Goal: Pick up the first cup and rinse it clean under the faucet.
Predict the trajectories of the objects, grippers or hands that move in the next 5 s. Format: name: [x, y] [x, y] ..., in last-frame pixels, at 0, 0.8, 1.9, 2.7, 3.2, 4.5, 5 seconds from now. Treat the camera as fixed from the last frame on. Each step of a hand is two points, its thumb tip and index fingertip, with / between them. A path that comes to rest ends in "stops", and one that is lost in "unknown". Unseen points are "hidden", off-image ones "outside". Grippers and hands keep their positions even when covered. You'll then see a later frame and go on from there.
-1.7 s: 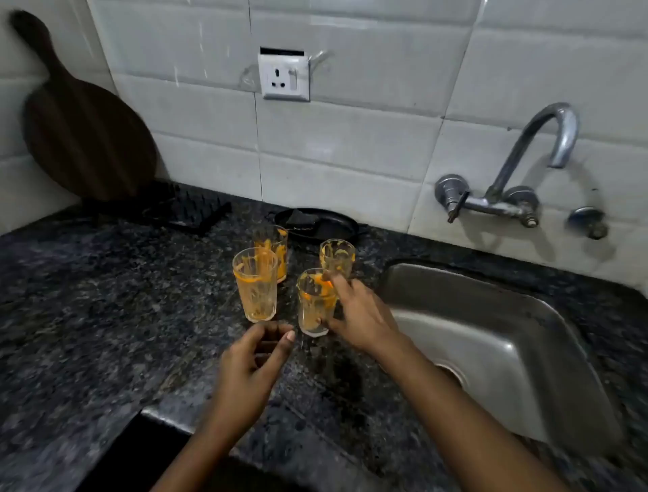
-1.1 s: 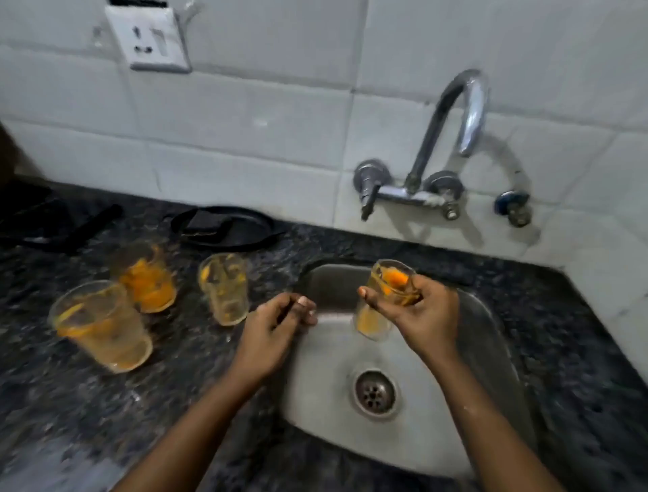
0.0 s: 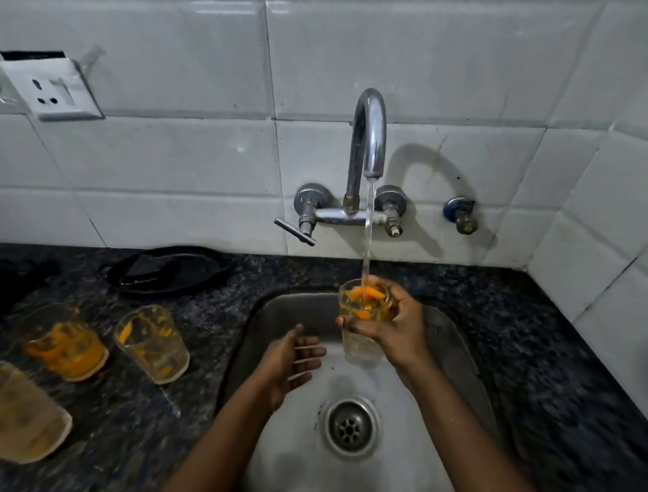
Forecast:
small clear drinking glass: [364, 320] [359, 368] [358, 306] [374, 317] [362, 318] [362, 315] [367, 295]
left hand: [303, 327]/[323, 344] [290, 365]/[307, 376] [368, 313]/[373, 314] [379, 277]/[376, 304] [380, 268]/[368, 289] [364, 263]/[359, 287] [352, 333]/[393, 298]
right hand: [341, 324]/[362, 281] [348, 339]/[339, 351] [352, 327]/[352, 276] [350, 309]/[370, 272] [348, 347]/[372, 286] [343, 346]/[355, 320] [370, 312]/[361, 271]

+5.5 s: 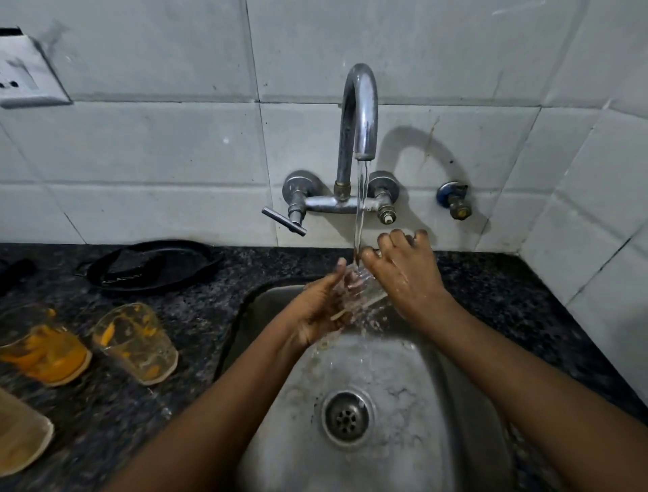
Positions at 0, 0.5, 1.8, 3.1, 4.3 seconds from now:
small clear drinking glass: [367, 284] [363, 288] [355, 291] [352, 281] [375, 268]
left hand: [350, 263]/[367, 275] [345, 227]/[349, 262] [354, 221]/[357, 260] [340, 273]/[354, 276] [376, 229]/[373, 261]
right hand: [375, 279]/[364, 244] [346, 320]/[356, 266] [345, 305]/[360, 227] [368, 291]/[354, 244] [357, 302]/[360, 260]

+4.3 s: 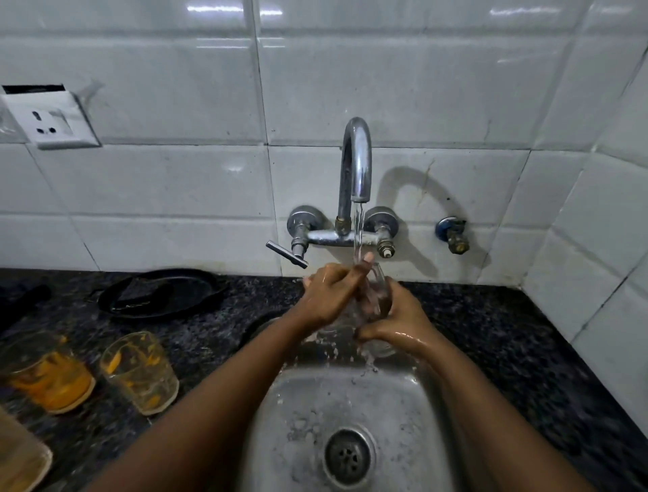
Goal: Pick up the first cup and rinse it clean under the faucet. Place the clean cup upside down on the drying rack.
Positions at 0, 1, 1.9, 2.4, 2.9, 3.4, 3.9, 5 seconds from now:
small clear drinking glass: [373, 301] [370, 306] [362, 301] [348, 324] [308, 324] [49, 237] outside outside
left hand: [372, 264]/[371, 295] [362, 255]/[364, 291] [305, 254]/[275, 251] [327, 324]/[340, 325] [303, 352]/[299, 359] outside outside outside
right hand: [355, 336]/[359, 293] [353, 341]/[366, 286] [343, 332]/[351, 273] [359, 353]/[350, 299] [270, 359]/[284, 293] outside outside outside

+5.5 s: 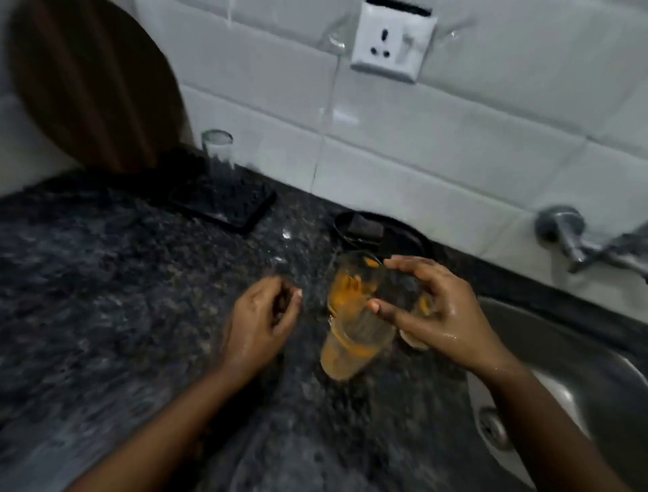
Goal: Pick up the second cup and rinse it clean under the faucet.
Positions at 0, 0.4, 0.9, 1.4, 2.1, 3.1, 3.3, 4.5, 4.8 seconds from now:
tall ribbed drinking glass: [355, 340] [362, 338] [616, 355] [642, 329] [627, 351] [616, 345] [609, 337] [621, 350] [610, 359]
left hand: [297, 288]/[286, 306] [326, 321]/[311, 357] [554, 334]/[545, 369] [603, 239]/[559, 271] [593, 328]/[610, 337] [642, 286]/[641, 313] outside outside outside
right hand: [372, 310]/[381, 266] [357, 369]/[393, 358] outside outside outside outside/[615, 355] [620, 368]/[628, 332] [629, 367]/outside [618, 375]/[630, 322]

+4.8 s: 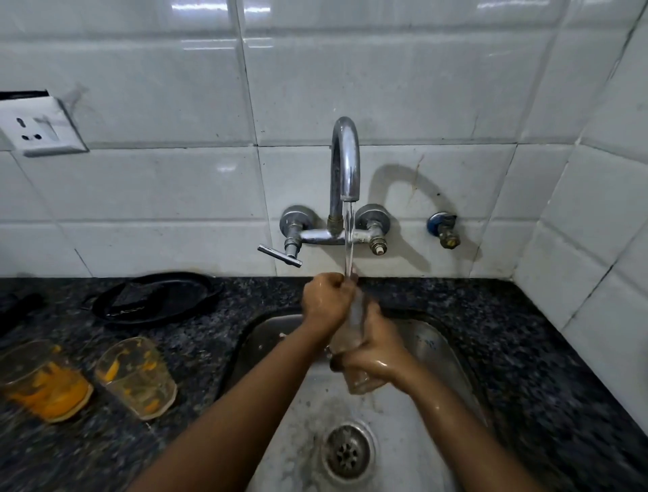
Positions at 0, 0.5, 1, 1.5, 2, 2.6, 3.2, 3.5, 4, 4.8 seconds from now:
tall ribbed drinking glass: [355, 340] [347, 341] [352, 298] [372, 304] [351, 305] [358, 328] [356, 332] [347, 330] [357, 330] [351, 308]
left hand: [353, 263]/[351, 297] [363, 267]/[350, 297] [354, 367]/[383, 313] [366, 291]/[382, 293] [358, 317]/[362, 309] [364, 241]/[361, 271] [344, 243]/[341, 284] [367, 264]/[347, 297] [367, 265]/[348, 291] [363, 332]/[379, 320]
right hand: [329, 362]/[352, 298] [323, 368]/[344, 314] [360, 324]/[352, 273] [366, 327]/[374, 276] [348, 334]/[342, 277] [328, 326]/[359, 274] [335, 354]/[349, 289] [325, 359]/[355, 292] [333, 348]/[335, 332] [355, 322]/[346, 274]

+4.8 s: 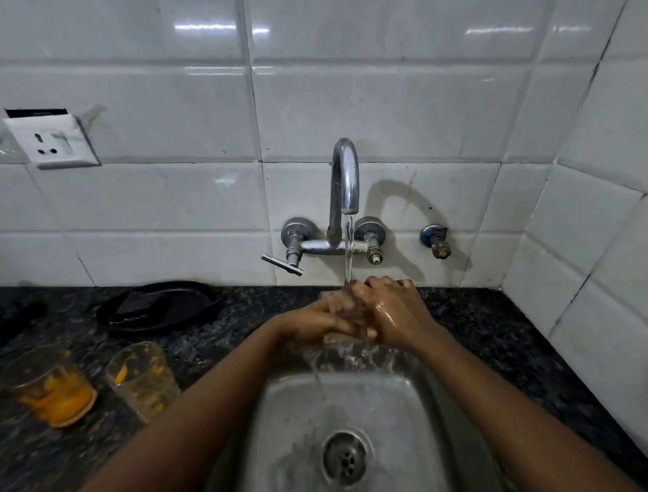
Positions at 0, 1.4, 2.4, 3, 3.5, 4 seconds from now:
tall ribbed drinking glass: [349, 313] [353, 327] [354, 334] [351, 324] [343, 316] [360, 309]
left hand: [361, 335]/[376, 324] [345, 271]/[345, 296] [361, 277]/[346, 299] [359, 273]/[347, 295] [339, 380]/[366, 331] [345, 312]/[359, 318]
right hand: [354, 327]/[345, 281] [332, 351]/[347, 285] [333, 353]/[342, 330] [333, 349]/[359, 317] [354, 338]/[345, 291] [354, 334]/[360, 281]

